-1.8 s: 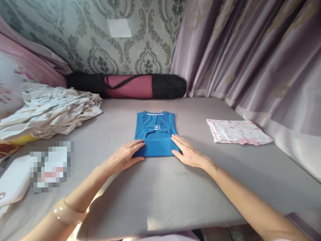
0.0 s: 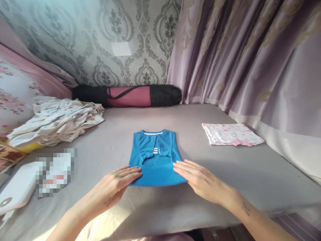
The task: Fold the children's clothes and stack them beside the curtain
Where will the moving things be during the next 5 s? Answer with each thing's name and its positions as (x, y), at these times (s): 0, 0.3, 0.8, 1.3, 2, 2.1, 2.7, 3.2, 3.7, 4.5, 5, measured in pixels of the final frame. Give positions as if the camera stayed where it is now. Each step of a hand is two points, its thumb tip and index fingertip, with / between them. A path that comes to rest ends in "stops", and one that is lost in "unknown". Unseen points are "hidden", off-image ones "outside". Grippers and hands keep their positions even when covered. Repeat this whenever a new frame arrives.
blue child's shirt: (155, 159) (156, 153) (155, 146) stops
left hand: (128, 182)/(146, 176) (131, 168)/(137, 165) (138, 135)/(139, 137) (138, 136)/(137, 139) (153, 144)/(153, 137) (153, 144)/(152, 137) (153, 145)/(152, 137) (152, 144)/(148, 136) (148, 145)/(143, 137) (140, 136)/(137, 137) (141, 137)/(136, 138)
right hand: (191, 177)/(171, 171) (182, 166)/(175, 163) (171, 134)/(171, 138) (173, 135)/(174, 137) (155, 146)/(152, 137) (155, 146)/(152, 137) (155, 146)/(153, 137) (160, 142)/(161, 134) (165, 142)/(167, 134) (170, 131)/(169, 135) (170, 136)/(170, 136)

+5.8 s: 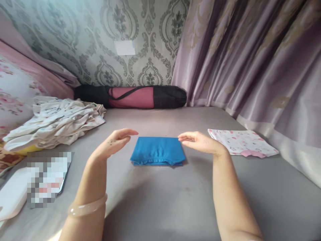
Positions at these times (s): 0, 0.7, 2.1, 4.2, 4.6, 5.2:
blue child's shirt: (158, 151) (158, 151) (158, 151) (183, 146) (236, 147) (243, 143)
left hand: (133, 140)/(138, 136) (156, 147)/(155, 139) (153, 145)/(149, 138) (169, 137)/(166, 140) (218, 136)/(215, 131) (228, 142)/(218, 134)
right hand: (183, 145)/(177, 140) (159, 148)/(158, 139) (164, 144)/(166, 136) (203, 149)/(204, 147) (263, 151)/(256, 139) (273, 145)/(264, 138)

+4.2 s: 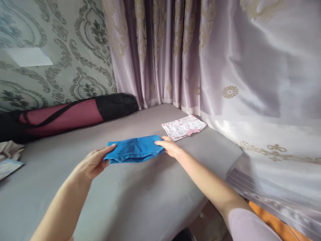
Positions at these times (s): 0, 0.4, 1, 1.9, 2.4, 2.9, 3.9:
blue child's shirt: (134, 149) (178, 130) (186, 124) (176, 127) stops
left hand: (117, 147)/(114, 152) (163, 128)/(162, 124) (176, 129)/(169, 126) (122, 151)/(120, 152) (68, 168)/(68, 171) outside outside
right hand: (155, 143)/(156, 141) (194, 128)/(189, 120) (201, 121)/(196, 117) (179, 122)/(180, 119) unknown

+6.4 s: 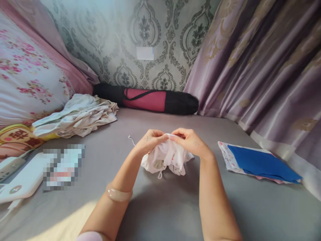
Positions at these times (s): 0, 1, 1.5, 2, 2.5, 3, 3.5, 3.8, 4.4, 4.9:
white baby top with hippo print: (167, 155) (182, 149) (175, 142) (168, 134) (171, 145) (168, 143) (167, 126) (164, 129) (169, 127) (166, 161)
left hand: (171, 136)/(166, 142) (173, 152)/(171, 150) (159, 128)/(158, 132) (147, 105)/(147, 105) (149, 118)/(149, 120) (153, 115)/(152, 116) (153, 102)/(152, 104) (156, 103)/(154, 105) (151, 101)/(150, 101) (136, 106)/(136, 104)
right hand: (171, 137)/(170, 137) (199, 125)/(198, 127) (198, 127)/(196, 128) (205, 116)/(201, 114) (203, 131)/(196, 129) (202, 126)/(196, 126) (199, 119)/(194, 117) (196, 115)/(191, 114) (201, 106)/(196, 106) (220, 120)/(211, 119)

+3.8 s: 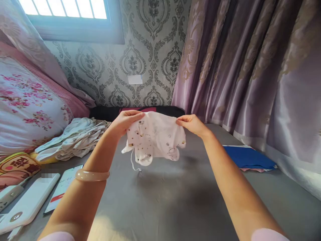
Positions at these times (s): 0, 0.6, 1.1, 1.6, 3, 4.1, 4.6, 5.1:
white baby top with hippo print: (154, 137) (159, 135) (157, 158) (161, 182) (158, 164) (156, 160) stops
left hand: (146, 117)/(145, 119) (142, 116)/(142, 116) (132, 120)/(131, 120) (146, 151)/(145, 154) (148, 139)/(146, 140) (171, 145)/(170, 142) (174, 147)/(172, 142) unknown
right hand: (176, 122)/(174, 122) (179, 115)/(177, 116) (187, 123)/(184, 124) (172, 149)/(172, 152) (165, 140)/(165, 141) (191, 154)/(193, 153) (196, 146)/(196, 143) (201, 145)/(198, 143)

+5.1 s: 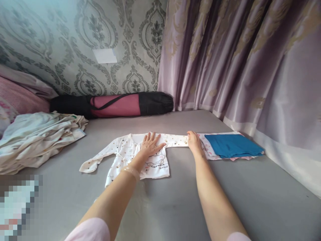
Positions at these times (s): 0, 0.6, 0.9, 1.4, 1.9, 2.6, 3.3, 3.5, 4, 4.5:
right hand: (190, 135)/(187, 133) (164, 139)/(164, 134) (166, 140)/(171, 135) (184, 137)/(184, 134) (193, 139)/(193, 142) (189, 140)/(189, 143) (188, 144)/(189, 145) (189, 143)/(190, 144) (190, 143)/(191, 145) (194, 146)/(194, 147)

